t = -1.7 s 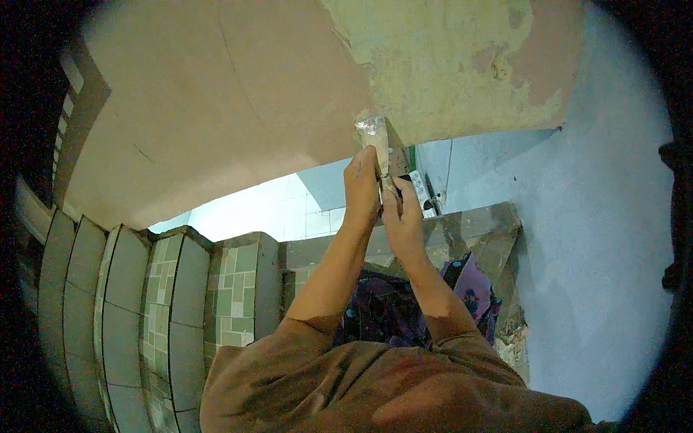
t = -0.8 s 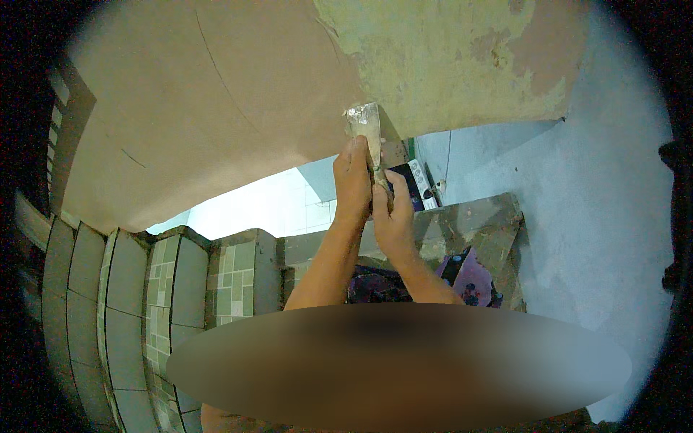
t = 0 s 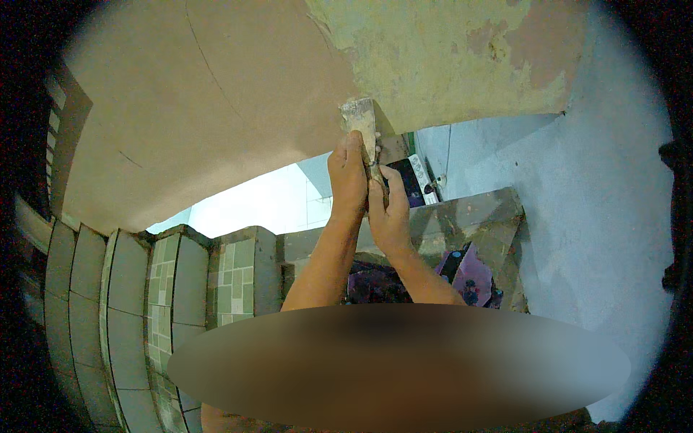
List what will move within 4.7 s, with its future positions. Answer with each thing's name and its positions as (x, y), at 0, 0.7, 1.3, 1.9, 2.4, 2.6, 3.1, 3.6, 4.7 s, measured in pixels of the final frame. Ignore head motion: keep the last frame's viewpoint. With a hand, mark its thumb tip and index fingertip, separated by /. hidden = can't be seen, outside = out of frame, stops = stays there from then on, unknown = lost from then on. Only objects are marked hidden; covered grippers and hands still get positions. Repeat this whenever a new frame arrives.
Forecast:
metal paint scraper: (369, 150) (368, 149) (368, 149) (370, 148) (371, 153) (372, 148) (373, 148) (383, 149) (385, 149)
left hand: (355, 135)/(371, 148) (354, 131)/(370, 145) (353, 127)/(369, 142) (354, 128)/(371, 139) (356, 131)/(369, 141) (357, 127)/(371, 137) (358, 126)/(371, 136) (316, 109)/(301, 92) (331, 99)/(307, 73)
right hand: (371, 183)/(374, 168) (373, 181)/(374, 168) (371, 181)/(373, 168) (371, 180)/(374, 166) (374, 181)/(376, 167) (375, 177)/(377, 163) (378, 178)/(380, 163) (386, 182)/(391, 157) (388, 183)/(390, 162)

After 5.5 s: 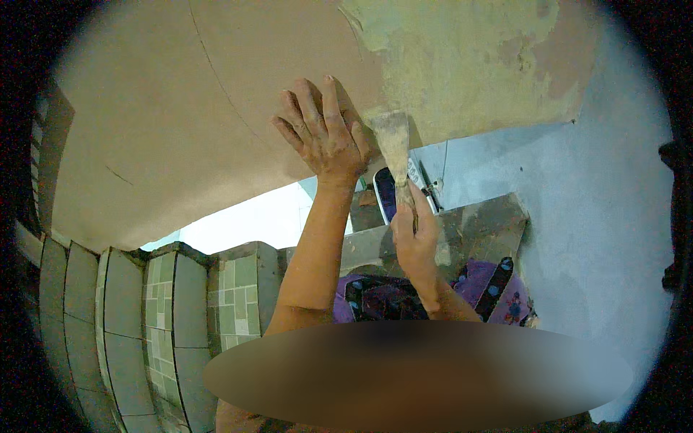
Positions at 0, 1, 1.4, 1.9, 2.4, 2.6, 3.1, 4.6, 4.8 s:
metal paint scraper: (400, 170) (399, 167) (399, 171) (398, 160) (400, 172) (398, 160) (398, 176) (400, 168) (397, 152)
right hand: (401, 198)/(405, 177) (403, 199)/(405, 172) (402, 200)/(405, 175) (399, 202)/(404, 181) (401, 201)/(403, 182) (398, 201)/(400, 181) (401, 202)/(402, 178) (400, 193)/(400, 176) (397, 184)/(396, 170)

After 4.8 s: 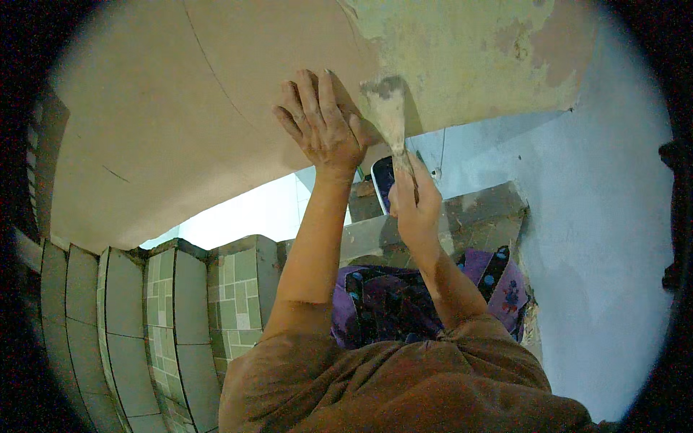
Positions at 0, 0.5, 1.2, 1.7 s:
metal paint scraper: (396, 142) (523, 142) (563, 167) (568, 172)
left hand: (352, 108)/(322, 74) (337, 105)/(311, 73) (386, 163)/(409, 140) (326, 67)/(317, 25)
right hand: (397, 174)/(396, 160) (519, 173)/(509, 167) (553, 199)/(551, 175) (555, 201)/(552, 177)

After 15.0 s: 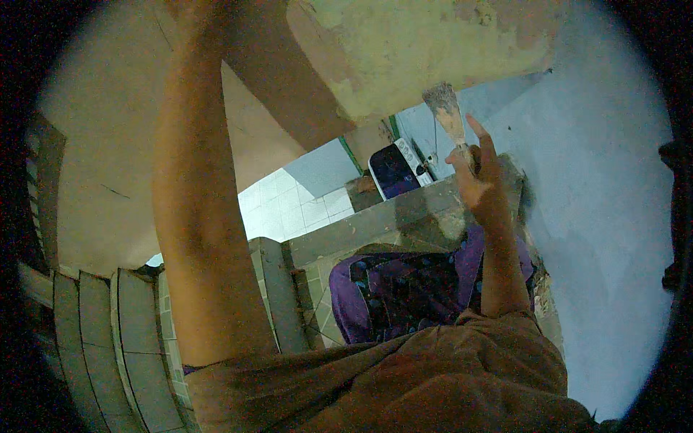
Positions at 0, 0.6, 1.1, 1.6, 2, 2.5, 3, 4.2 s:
metal paint scraper: (458, 136) (449, 133) (399, 129) (393, 113) (391, 112) (382, 106) (391, 116) (388, 112)
right hand: (458, 153)/(463, 121) (449, 160)/(449, 139) (416, 163)/(395, 168) (414, 145)/(403, 151) (410, 146)/(400, 144) (403, 143)/(393, 149) (403, 147)/(391, 151) (400, 147)/(387, 141)

